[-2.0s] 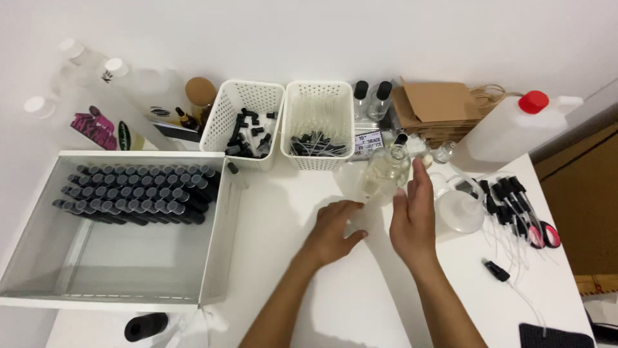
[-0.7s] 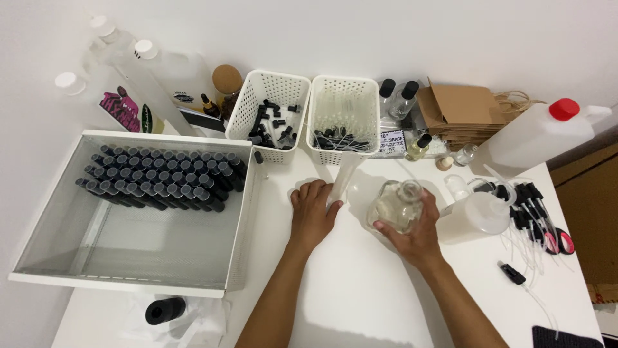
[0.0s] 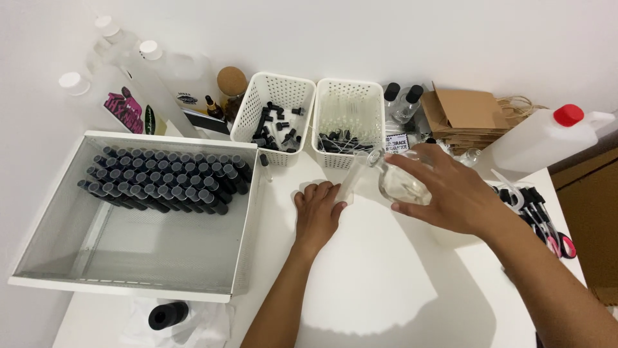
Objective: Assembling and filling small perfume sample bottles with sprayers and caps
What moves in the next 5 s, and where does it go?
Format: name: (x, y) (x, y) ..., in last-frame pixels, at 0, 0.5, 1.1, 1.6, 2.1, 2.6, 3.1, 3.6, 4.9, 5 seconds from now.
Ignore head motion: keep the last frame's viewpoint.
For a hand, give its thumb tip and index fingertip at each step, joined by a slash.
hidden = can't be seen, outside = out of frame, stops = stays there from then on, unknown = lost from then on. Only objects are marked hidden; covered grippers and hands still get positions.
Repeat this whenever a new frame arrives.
right hand: (396, 207)/(389, 159) (404, 203)/(386, 153) (407, 200)/(382, 152) stops

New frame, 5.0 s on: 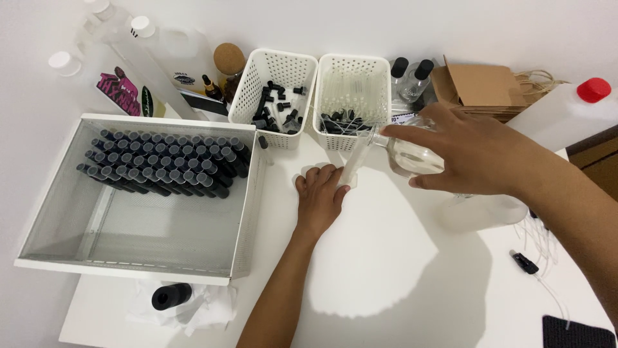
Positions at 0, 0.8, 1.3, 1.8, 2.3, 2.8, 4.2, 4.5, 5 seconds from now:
plastic squeeze wash bottle: (482, 212) (482, 212) (482, 212) (482, 212) (491, 203) (436, 194) (443, 206) stops
right hand: (417, 183)/(387, 131) (398, 181)/(429, 132) (404, 169)/(438, 131) (423, 218)/(466, 192) (453, 213)/(515, 200) (417, 221)/(459, 180) (418, 222)/(466, 189) stops

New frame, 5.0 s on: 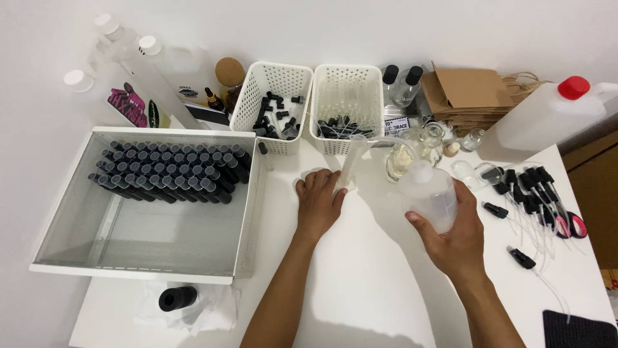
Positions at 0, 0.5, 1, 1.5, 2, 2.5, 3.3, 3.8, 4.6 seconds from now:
plastic squeeze wash bottle: (428, 196) (425, 196) (425, 196) (427, 205) (443, 213) (461, 186) (466, 167) stops
small clear glass vial: hidden hidden hidden hidden hidden hidden hidden (343, 90) (276, 139)
left hand: (343, 189)/(338, 174) (343, 189)/(338, 174) (343, 189)/(339, 174) (343, 189)/(338, 174) (345, 190)/(339, 176) (348, 193)/(338, 177) (328, 111)/(342, 100) (334, 106)/(342, 96) (270, 135)/(272, 135)
right hand: (410, 215)/(454, 182) (407, 215)/(452, 182) (407, 216)/(451, 183) (408, 228)/(456, 198) (421, 228)/(472, 210) (431, 198)/(489, 182) (398, 234)/(394, 231) (398, 232)/(392, 229) (390, 211)/(391, 195)

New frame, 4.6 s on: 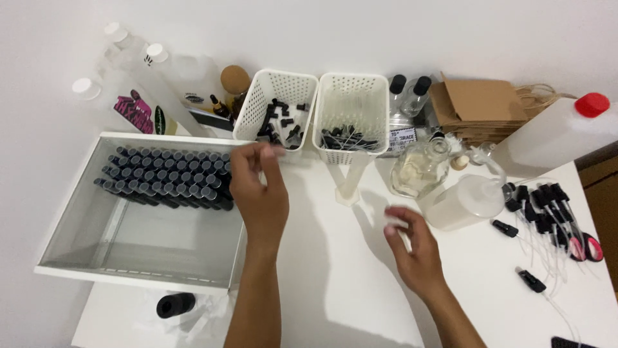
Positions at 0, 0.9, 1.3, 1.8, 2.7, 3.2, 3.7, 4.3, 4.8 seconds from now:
plastic measuring cylinder: (353, 178) (410, 168) (404, 179) (400, 178) stops
small clear glass vial: (273, 155) (348, 164) (353, 177) stops
left hand: (267, 151)/(269, 151) (347, 167)/(351, 153) (353, 183)/(361, 167) (352, 185)/(363, 169) (346, 182)/(360, 173) stops
right hand: (391, 228)/(393, 212) (407, 176)/(395, 157) (398, 192)/(394, 161) (400, 193)/(385, 159) (399, 190)/(379, 158) stops

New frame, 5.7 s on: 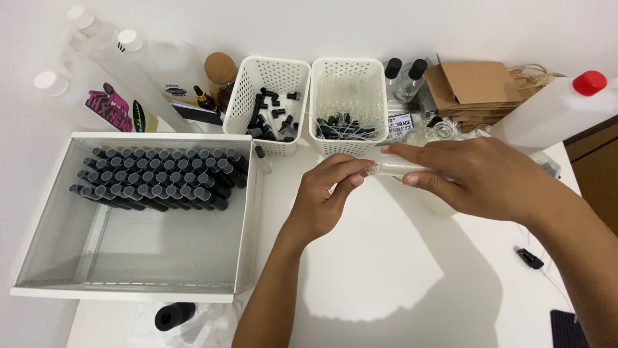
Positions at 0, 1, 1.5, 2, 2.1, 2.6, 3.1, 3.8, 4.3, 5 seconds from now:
right hand: (413, 181)/(388, 147) (412, 180)/(386, 148) (412, 180)/(386, 147) (409, 178)/(385, 146) (409, 178)/(384, 147) (405, 175)/(382, 145) stops

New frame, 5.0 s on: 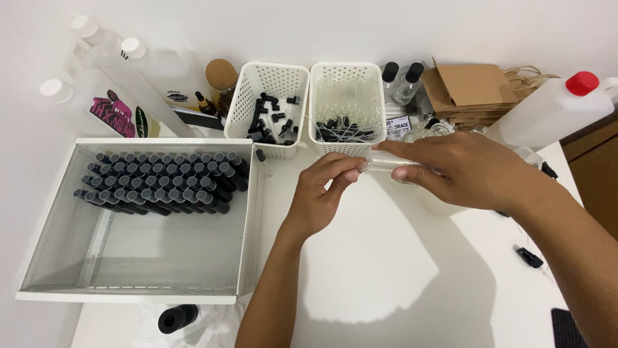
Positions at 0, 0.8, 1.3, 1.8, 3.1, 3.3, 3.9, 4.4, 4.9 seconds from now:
plastic measuring cylinder: (394, 162) (400, 160) (406, 188) (395, 192) stops
small clear glass vial: (359, 169) (351, 174) (335, 164) (330, 161) (319, 153) (325, 153) (339, 158) (337, 160) (338, 163)
small black sprayer with dip tube: hidden hidden hidden hidden (317, 108) (342, 59) (387, 85) (342, 142) (349, 146)
left hand: (353, 171)/(365, 161) (348, 168)/(359, 161) (335, 161)/(338, 147) (331, 159)/(331, 145) (325, 156)/(322, 143) (328, 157)/(326, 143) (341, 162)/(342, 146) (342, 159)/(342, 146) (345, 163)/(344, 147)
right hand: (400, 174)/(378, 146) (400, 175)/(391, 153) (404, 192)/(404, 172) (427, 176)/(445, 125) (356, 109)/(340, 98) (368, 89)/(362, 84) (356, 126)/(352, 116) (344, 151)/(334, 130) (343, 154)/(344, 141)

